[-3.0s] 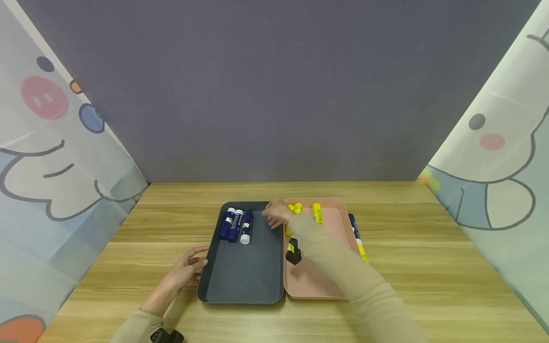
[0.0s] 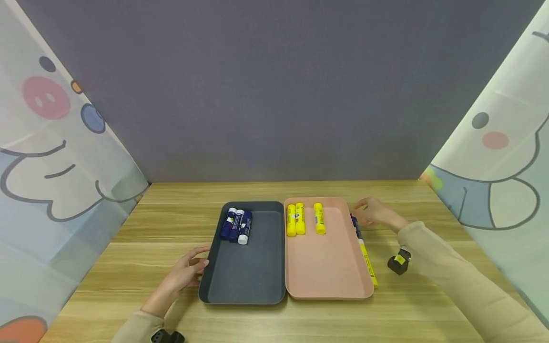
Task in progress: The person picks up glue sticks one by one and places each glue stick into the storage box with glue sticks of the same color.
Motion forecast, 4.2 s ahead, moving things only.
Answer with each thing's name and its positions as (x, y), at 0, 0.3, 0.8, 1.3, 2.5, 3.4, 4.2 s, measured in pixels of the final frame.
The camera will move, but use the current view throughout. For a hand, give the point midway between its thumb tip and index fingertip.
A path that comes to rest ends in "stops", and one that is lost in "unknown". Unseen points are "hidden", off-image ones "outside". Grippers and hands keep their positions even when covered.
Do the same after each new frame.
blue glue stick with white base: (358, 230) (358, 230) (358, 230) (358, 229) (359, 228) (361, 225) (358, 218)
right hand: (355, 213) (360, 216) (362, 220) (358, 221) (360, 223) (363, 218) (359, 209)

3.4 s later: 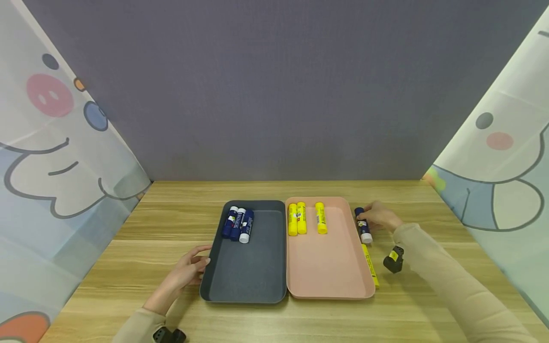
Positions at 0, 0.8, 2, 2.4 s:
blue glue stick with white base: (363, 225) (359, 218) (332, 210) (323, 210)
right hand: (365, 218) (361, 209) (332, 201) (322, 201)

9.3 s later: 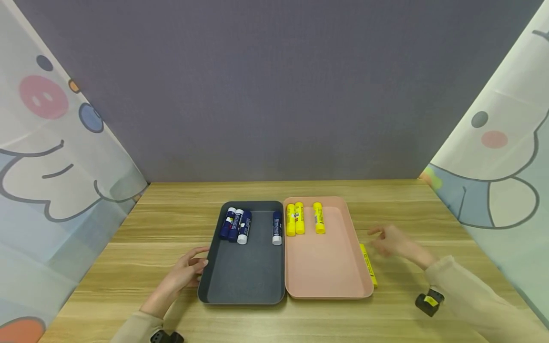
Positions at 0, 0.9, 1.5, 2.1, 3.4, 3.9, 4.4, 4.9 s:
yellow glue stick: (369, 265) (369, 265) (370, 266) (372, 266) (375, 251) (372, 240) (361, 228) (347, 220)
right hand: (374, 244) (369, 255) (371, 260) (371, 262) (379, 246) (376, 234) (363, 223) (348, 215)

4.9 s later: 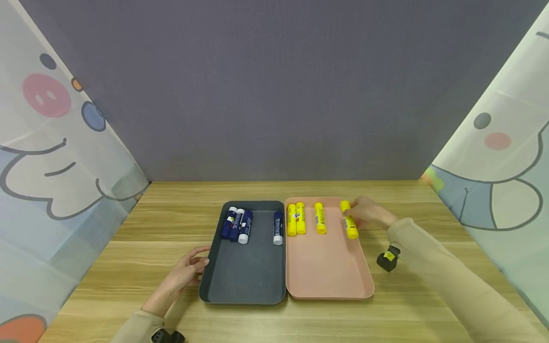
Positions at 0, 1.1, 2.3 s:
yellow glue stick: (349, 220) (332, 217) (330, 219)
right hand: (349, 215) (331, 211) (329, 215)

